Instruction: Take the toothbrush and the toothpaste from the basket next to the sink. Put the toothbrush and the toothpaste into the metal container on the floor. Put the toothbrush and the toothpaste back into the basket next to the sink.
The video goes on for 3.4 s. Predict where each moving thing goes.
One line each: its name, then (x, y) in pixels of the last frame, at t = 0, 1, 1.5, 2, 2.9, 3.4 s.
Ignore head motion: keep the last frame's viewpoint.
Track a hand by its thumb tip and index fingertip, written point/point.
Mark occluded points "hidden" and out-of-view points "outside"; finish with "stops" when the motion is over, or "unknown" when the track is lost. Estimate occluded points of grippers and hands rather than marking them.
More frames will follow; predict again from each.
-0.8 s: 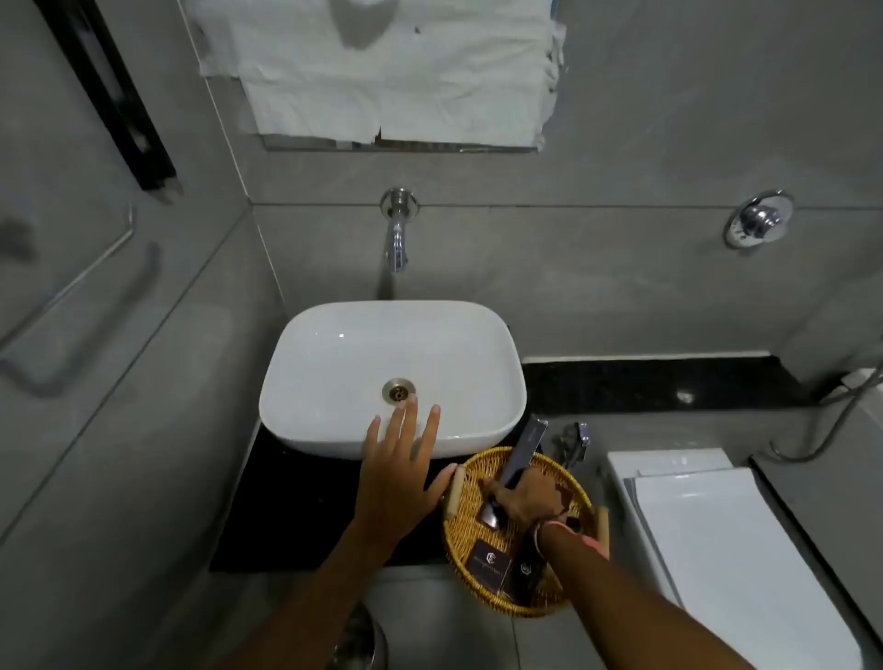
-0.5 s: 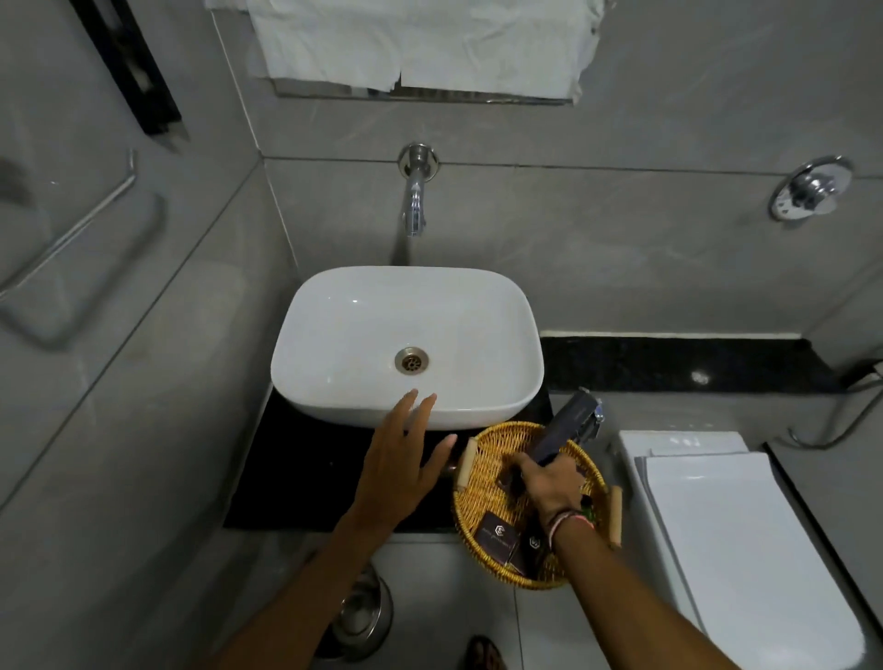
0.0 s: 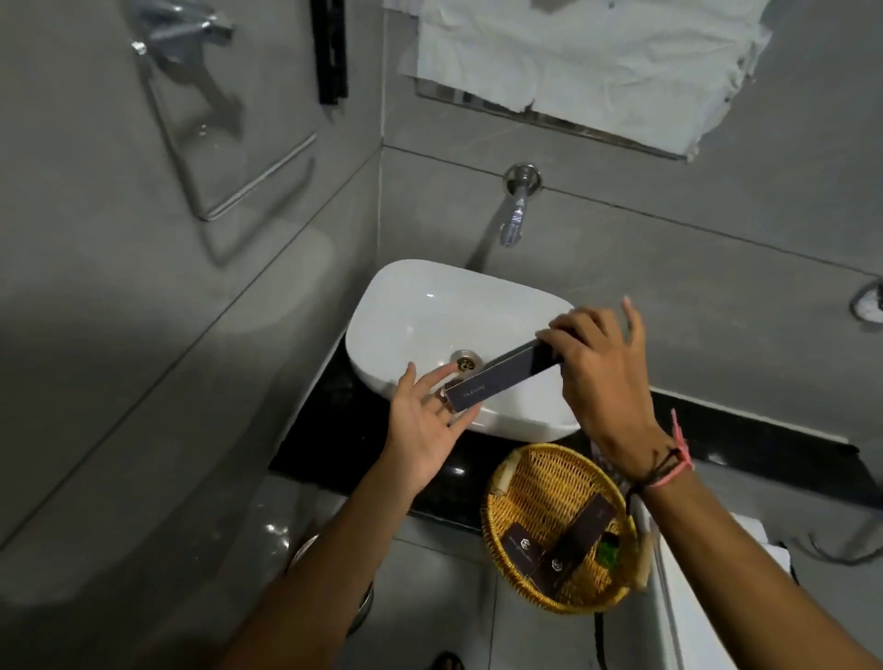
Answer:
long dark cardboard box: (505, 373) (428, 466) (349, 573) hidden hidden hidden
white toothbrush: hidden (298, 538) (289, 646) (317, 629) (515, 510) (594, 501)
small toothpaste tube with red cap: hidden (260, 582) (260, 659) (289, 627) (450, 459) (555, 479)
left hand: (417, 365)/(456, 370) (267, 578)/(273, 567) outside/(263, 656) (297, 640)/(291, 625) (448, 471)/(445, 451) (555, 481)/(556, 471)
right hand: (574, 361)/(550, 331) (430, 537)/(443, 501) (348, 609)/(356, 610) (328, 616)/(321, 631) (509, 518)/(497, 517) (599, 497)/(598, 511)

